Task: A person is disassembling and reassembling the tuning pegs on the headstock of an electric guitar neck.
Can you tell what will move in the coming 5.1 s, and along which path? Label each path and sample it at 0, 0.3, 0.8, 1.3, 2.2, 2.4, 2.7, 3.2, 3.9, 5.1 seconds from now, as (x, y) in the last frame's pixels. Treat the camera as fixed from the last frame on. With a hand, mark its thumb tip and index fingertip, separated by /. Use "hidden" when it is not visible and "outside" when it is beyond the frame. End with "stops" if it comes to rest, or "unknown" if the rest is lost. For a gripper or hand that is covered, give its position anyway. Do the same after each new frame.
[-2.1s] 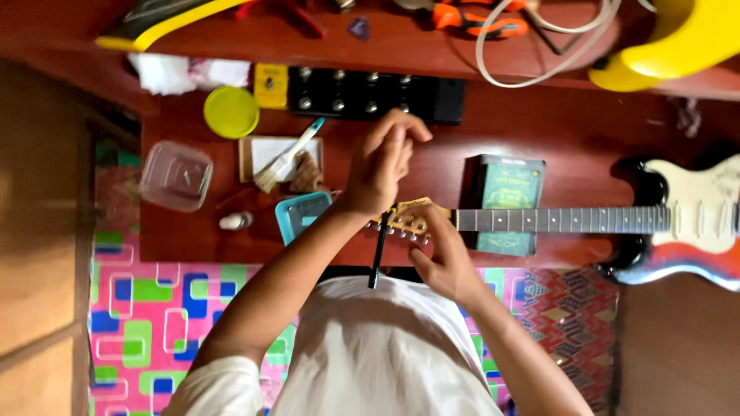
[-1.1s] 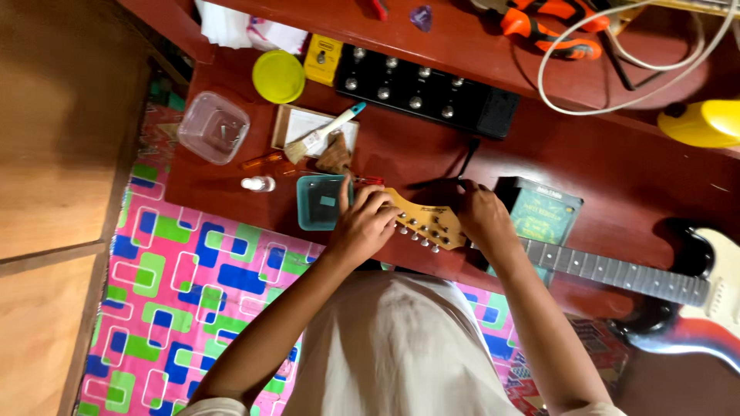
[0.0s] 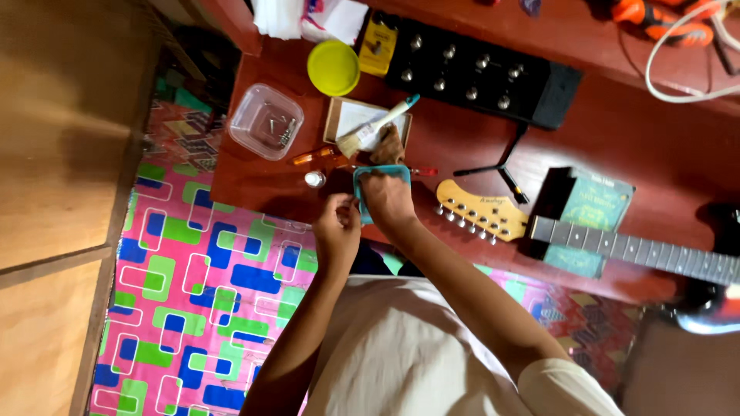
black Y-shaped socket wrench: (501, 168) (501, 168) (501, 168) (501, 168) (501, 168) (501, 168) (501, 168) (501, 168) (508, 156) (531, 189)
left hand: (352, 207)/(350, 198) (358, 205)/(348, 187) (450, 233)/(449, 225) (456, 204)/(451, 203) (445, 210)/(442, 203) (440, 211)/(437, 207) (432, 214)/(426, 211) (380, 232)/(388, 225) (457, 204)/(454, 200) (455, 205)/(463, 198)
right hand: (370, 183)/(365, 189) (382, 195)/(385, 192) (457, 228)/(455, 236) (464, 210)/(461, 208) (459, 207)/(458, 202) (455, 204)/(465, 202) (457, 205)/(460, 203) (458, 207)/(461, 203) (498, 175)/(515, 169) (535, 194)/(533, 186)

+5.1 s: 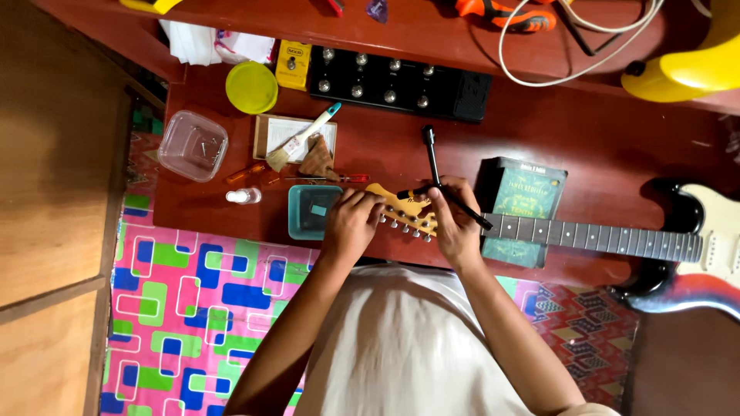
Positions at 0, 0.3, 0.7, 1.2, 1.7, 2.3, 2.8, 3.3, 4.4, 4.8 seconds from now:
black Y-shaped socket wrench: (438, 186) (454, 188) (444, 195) (437, 197) (416, 195) (419, 196) (417, 195) (413, 193) (376, 209) (381, 204)
left hand: (379, 209)/(384, 201) (382, 211)/(377, 200) (379, 211)/(376, 206) (377, 208)/(381, 203) (379, 207)/(377, 201) (376, 210)/(386, 194) (378, 207)/(386, 198) (380, 210)/(381, 203) (368, 232)/(374, 220) (357, 217)/(371, 214)
right hand: (433, 191)/(433, 183) (450, 191)/(450, 183) (439, 199)/(439, 192) (431, 203)/(432, 195) (408, 200)/(412, 189) (411, 200)/(414, 190) (407, 198)/(411, 189) (404, 195)/(408, 184) (383, 218)/(379, 209) (382, 211)/(386, 207)

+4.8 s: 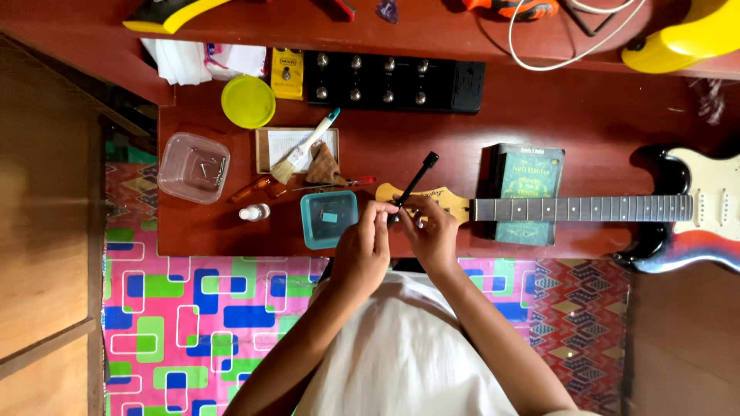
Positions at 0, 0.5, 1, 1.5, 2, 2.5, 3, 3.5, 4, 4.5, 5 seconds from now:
black Y-shaped socket wrench: (401, 201) (411, 203) (405, 207) (412, 201) (407, 184) (402, 206) (421, 206) (406, 212) (409, 196) (412, 215) (331, 242)
left hand: (384, 216)/(396, 212) (390, 211)/(395, 213) (363, 198)/(378, 196) (398, 142)/(411, 138) (419, 208)/(384, 192) (366, 193)/(373, 182) (411, 128)/(428, 121) (446, 135)/(468, 121) (396, 211)/(394, 211) (405, 130)/(412, 135) (280, 157)/(307, 148)
right hand: (400, 208)/(404, 203) (410, 171)/(431, 182) (411, 177)/(426, 186) (426, 239)/(429, 229) (384, 185)/(391, 204) (401, 166)/(415, 173) (412, 237)/(409, 208) (394, 208)/(395, 176) (403, 159)/(428, 119) (403, 252)/(406, 230) (393, 207)/(393, 204)

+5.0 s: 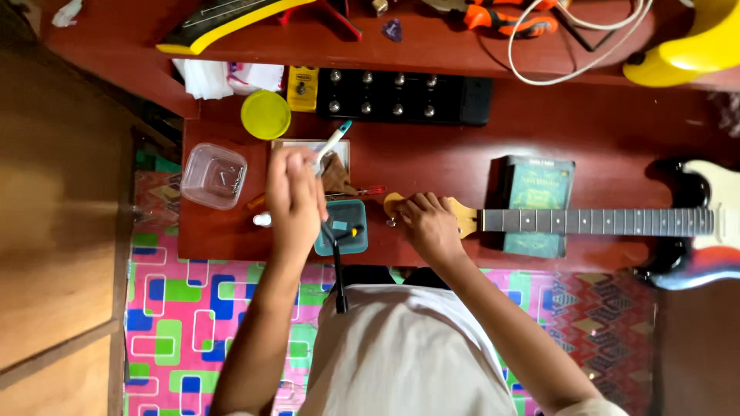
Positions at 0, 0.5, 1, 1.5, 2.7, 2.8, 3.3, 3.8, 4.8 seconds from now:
black Y-shaped socket wrench: (334, 243) (384, 260) (462, 166) (430, 178) (417, 174) stops
red sunburst electric guitar: (665, 222) (665, 222) (665, 222) (665, 222) (658, 223) (657, 225) outside (725, 231) (606, 207)
left hand: (289, 163)/(314, 155) (356, 177)/(375, 171) (399, 250)/(401, 231) (504, 255)/(502, 244) (581, 236)/(615, 212) (581, 238)/(611, 216) (692, 255)/(702, 238) (713, 251)/(682, 235) (600, 219)/(579, 197)
right hand: (399, 214)/(400, 211) (401, 272)/(390, 261) (479, 183)/(476, 173) (453, 188)/(454, 182) (676, 279)/(671, 269) (684, 284)/(673, 274) outside outside (684, 155)/(669, 139)

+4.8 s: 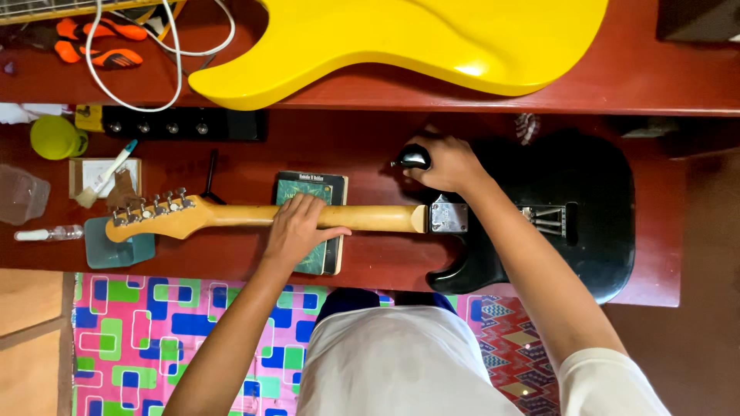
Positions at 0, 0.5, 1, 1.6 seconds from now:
red sunburst electric guitar: (399, 218) (394, 214) (421, 208) (421, 208)
left hand: (348, 233)/(322, 211) (319, 239)/(315, 216) (151, 292)/(139, 306) (31, 264)/(21, 270)
right hand: (411, 167)/(406, 150) (419, 199)/(423, 170) (146, 301)/(145, 297) (103, 169)/(99, 171)

